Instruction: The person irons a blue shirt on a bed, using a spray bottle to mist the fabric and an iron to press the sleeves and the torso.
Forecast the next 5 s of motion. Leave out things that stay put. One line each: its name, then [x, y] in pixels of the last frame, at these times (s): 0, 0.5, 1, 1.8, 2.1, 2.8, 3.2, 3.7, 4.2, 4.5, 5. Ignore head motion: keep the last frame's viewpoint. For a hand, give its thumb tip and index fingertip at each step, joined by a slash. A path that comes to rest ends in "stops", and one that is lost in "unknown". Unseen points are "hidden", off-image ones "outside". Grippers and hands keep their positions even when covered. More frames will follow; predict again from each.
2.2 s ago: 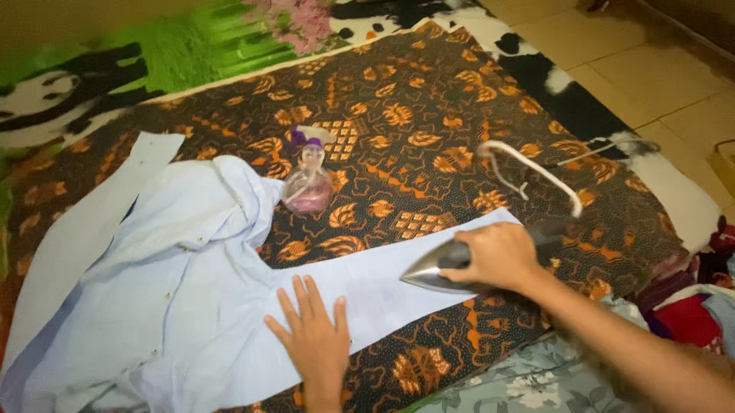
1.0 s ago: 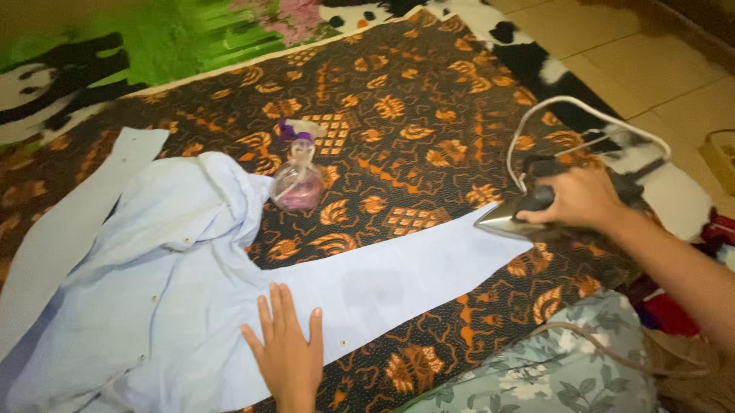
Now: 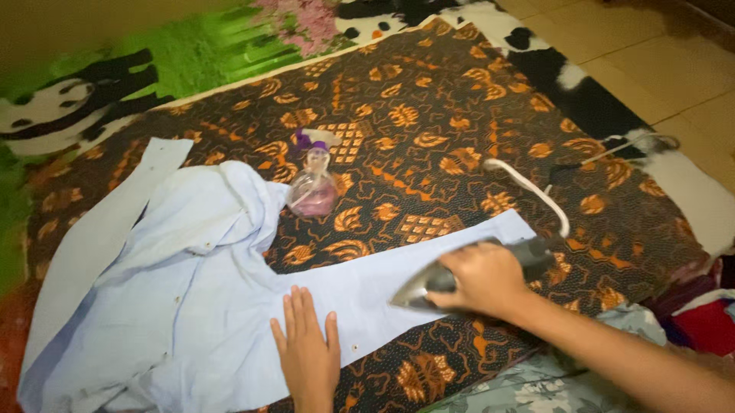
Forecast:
black and silver iron: [465, 279] [403, 265] [515, 252] [490, 280] [486, 211] [526, 189] [526, 189] [526, 189] [492, 177] [394, 325] [212, 335]
light blue long-sleeved shirt: [184, 293] [184, 293] [184, 293] [184, 293] [184, 293] [167, 316] [397, 412] [248, 380] [238, 396] [227, 400] [227, 400]
left hand: [330, 315]/[301, 291] [320, 316]/[295, 290] [330, 316]/[299, 290] [329, 319]/[297, 294] [299, 382]/[283, 343] outside outside [207, 332]/[200, 333] [198, 329]/[194, 330] [190, 332]/[188, 335] [186, 336]/[178, 327]
right hand: [427, 296]/[446, 267] [368, 274]/[393, 247] [467, 238]/[515, 246] [457, 293]/[471, 249] [449, 213]/[480, 188] [472, 279]/[458, 267] [435, 339]/[407, 318] [490, 205]/[505, 175] [480, 166]/[492, 147] [394, 321]/[420, 283] [219, 311]/[226, 271]

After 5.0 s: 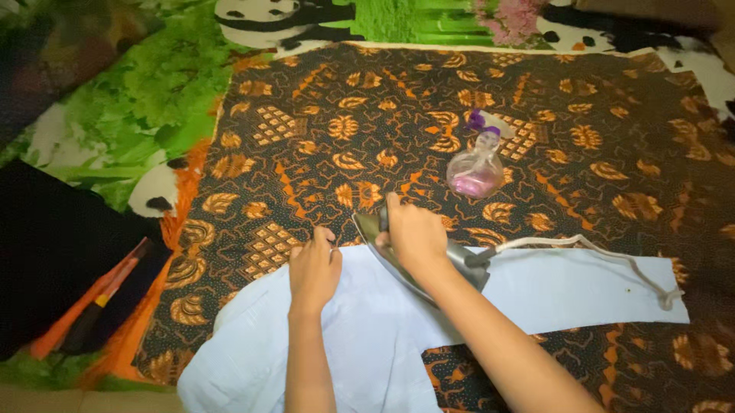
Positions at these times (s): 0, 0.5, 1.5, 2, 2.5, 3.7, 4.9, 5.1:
black and silver iron: [419, 259] [428, 308] [600, 294] [559, 278] [689, 286] [654, 228] [704, 219] [704, 219]
light blue long-sleeved shirt: [345, 333] [345, 333] [345, 333] [345, 333] [345, 333] [345, 333] [374, 362] [505, 307]
left hand: [334, 248]/[330, 237] [328, 247]/[324, 232] [434, 286]/[415, 247] [430, 281]/[405, 245] [430, 282]/[403, 246] [470, 233]/[456, 196] [207, 402]/[198, 383] [307, 260]/[304, 206]
right hand: [377, 240]/[398, 209] [390, 290]/[413, 255] [550, 263]/[592, 251] [520, 250]/[541, 234] [639, 270]/[663, 249] [625, 225]/[630, 211] [496, 310]/[462, 300] [716, 258]/[647, 233]

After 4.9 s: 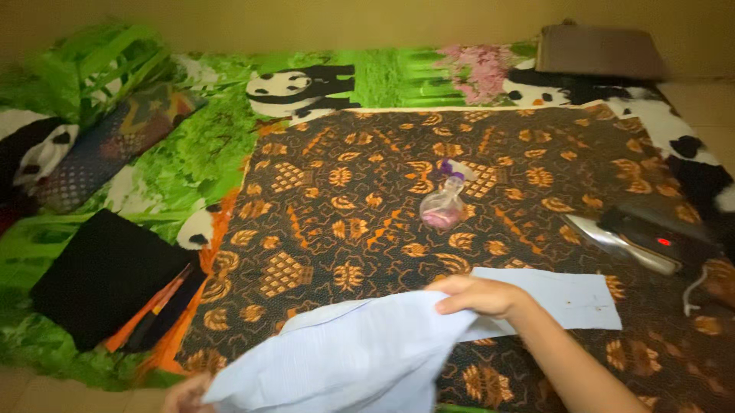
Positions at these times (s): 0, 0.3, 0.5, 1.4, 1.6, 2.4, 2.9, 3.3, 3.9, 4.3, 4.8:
light blue long-sleeved shirt: [350, 356] [441, 300] [537, 279] [506, 273] [486, 272] [478, 269] [475, 267] [499, 270] [499, 270] [499, 270] [497, 280]
clear spray bottle with purple nozzle: [443, 201] [443, 201] hidden hidden hidden [543, 150] [578, 289] [508, 349] [606, 383] outside outside
left hand: [222, 392]/[216, 375] [286, 261]/[285, 225] [458, 155]/[462, 140] [381, 197]/[382, 185] [367, 223]/[368, 220] [371, 225]/[370, 227] [366, 246]/[358, 237] [395, 324]/[391, 314] [455, 366]/[452, 345] [509, 406]/[515, 373] [527, 400]/[527, 404]
right hand: [440, 307]/[420, 302] [611, 260]/[565, 244] outside [406, 304]/[403, 292] [453, 200]/[454, 202] [529, 140]/[569, 120] [546, 252]/[547, 243] [476, 310]/[476, 301] [580, 331]/[587, 320] [655, 380]/[668, 363] [606, 394]/[616, 375]

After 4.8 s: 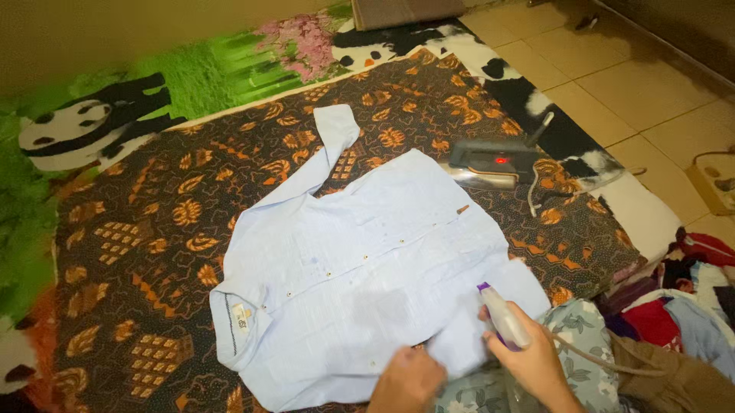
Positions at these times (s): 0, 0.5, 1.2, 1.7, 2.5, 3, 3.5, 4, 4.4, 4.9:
black and silver iron: [489, 164] [489, 164] [489, 164] [492, 165] [505, 140] stops
light blue long-sleeved shirt: [367, 275] [368, 269] [369, 263] [369, 263] [367, 253] [356, 252] [353, 256] [353, 250] stops
clear spray bottle with purple nozzle: [514, 361] outside [418, 325] [227, 263] [162, 265] stops
right hand: [486, 335]/[488, 313] [398, 404]/[385, 373] [403, 304]/[404, 274] [466, 162]/[452, 132] [407, 149]/[403, 143] [398, 150]/[403, 144] [395, 151]/[409, 139] [439, 166]/[455, 170] [452, 196]/[463, 190] [463, 203]/[461, 197]

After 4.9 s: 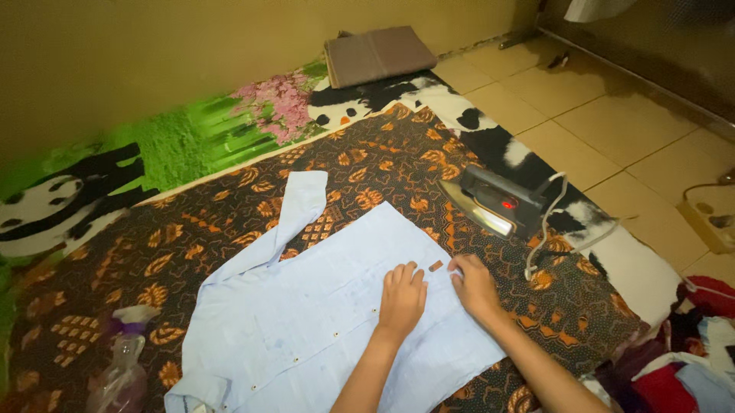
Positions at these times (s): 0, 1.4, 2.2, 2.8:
black and silver iron: [495, 202] [495, 202] [387, 278] [363, 281]
left hand: [428, 287]/[422, 271] [454, 368]/[444, 325] [242, 375]/[213, 364] [206, 385]/[158, 389]
right hand: [453, 276]/[451, 269] [482, 203]/[483, 171] [365, 299]/[374, 265] [348, 301]/[353, 276]

